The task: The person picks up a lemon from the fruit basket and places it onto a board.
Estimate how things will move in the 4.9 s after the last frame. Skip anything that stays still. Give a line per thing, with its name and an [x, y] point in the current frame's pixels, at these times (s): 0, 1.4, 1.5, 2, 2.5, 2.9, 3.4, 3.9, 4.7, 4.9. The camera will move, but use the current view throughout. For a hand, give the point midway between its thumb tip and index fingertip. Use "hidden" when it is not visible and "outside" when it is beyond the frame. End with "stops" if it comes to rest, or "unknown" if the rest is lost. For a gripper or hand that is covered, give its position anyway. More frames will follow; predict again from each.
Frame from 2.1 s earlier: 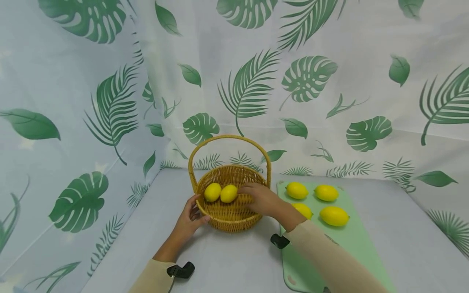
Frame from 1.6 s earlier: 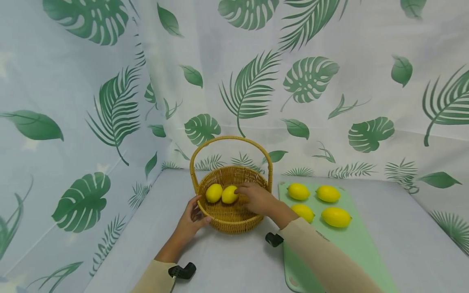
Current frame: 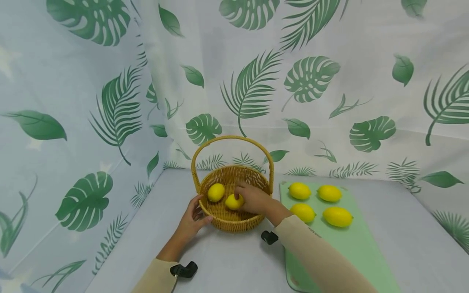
yellow lemon: [234, 201] [235, 205] [236, 205] [241, 204] [248, 202] [260, 198] [277, 198] [292, 199] [309, 212] [313, 213]
right hand: [245, 204] [243, 204] [244, 204] [249, 204] [254, 203] [266, 200] [281, 201] [296, 203] [314, 212] [319, 216]

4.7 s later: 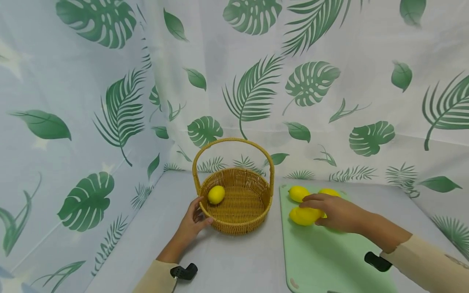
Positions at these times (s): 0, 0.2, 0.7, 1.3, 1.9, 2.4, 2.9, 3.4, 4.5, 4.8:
yellow lemon: [309, 214] [314, 216] [326, 225] [337, 234] [344, 239] [349, 243] stops
right hand: [314, 215] [320, 218] [330, 228] [341, 235] [349, 242] stops

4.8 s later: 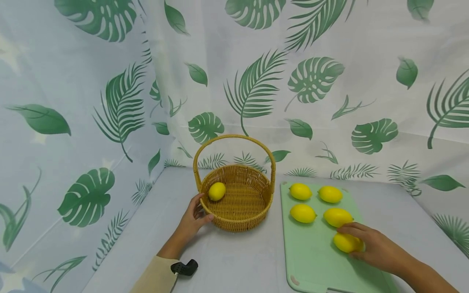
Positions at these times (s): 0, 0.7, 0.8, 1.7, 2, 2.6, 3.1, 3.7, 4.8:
right hand: [349, 243] [346, 240] [345, 240] [345, 243] [346, 245] [345, 244] [343, 242] [340, 239] [317, 233]

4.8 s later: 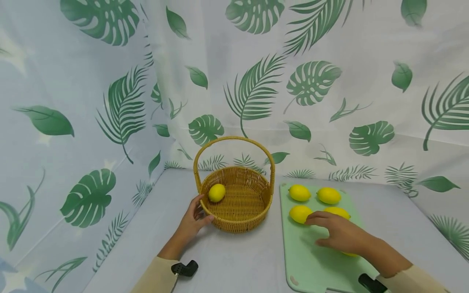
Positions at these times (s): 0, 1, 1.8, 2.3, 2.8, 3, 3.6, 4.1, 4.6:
right hand: [316, 233] [287, 225] [270, 208] [257, 201] [248, 200] [244, 199] [237, 199] [232, 197] [228, 196]

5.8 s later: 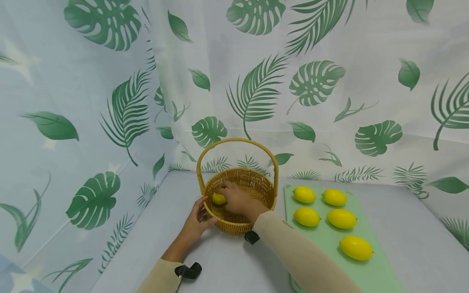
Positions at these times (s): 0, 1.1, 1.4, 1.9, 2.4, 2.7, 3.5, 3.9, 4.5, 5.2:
yellow lemon: [220, 198] [217, 203] [218, 203] [221, 205] [226, 206] [228, 205] [236, 202] [240, 202] [248, 204] [259, 209]
right hand: [227, 199] [225, 201] [224, 201] [228, 201] [232, 205] [234, 205] [241, 203] [245, 203] [253, 205] [264, 208]

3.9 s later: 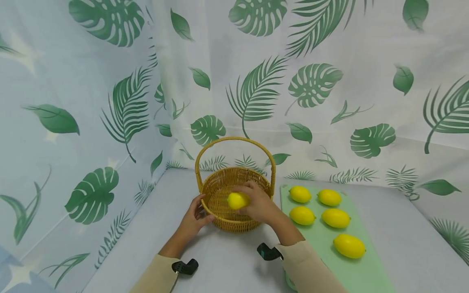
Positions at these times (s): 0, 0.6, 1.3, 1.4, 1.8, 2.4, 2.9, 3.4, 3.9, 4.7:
yellow lemon: [238, 200] [246, 203] [257, 207] [259, 207] [266, 210] [278, 217] [287, 227] [298, 236] [303, 240] [306, 242]
right hand: [243, 201] [250, 203] [261, 207] [263, 207] [271, 210] [282, 219] [291, 229] [301, 237] [306, 241] [309, 243]

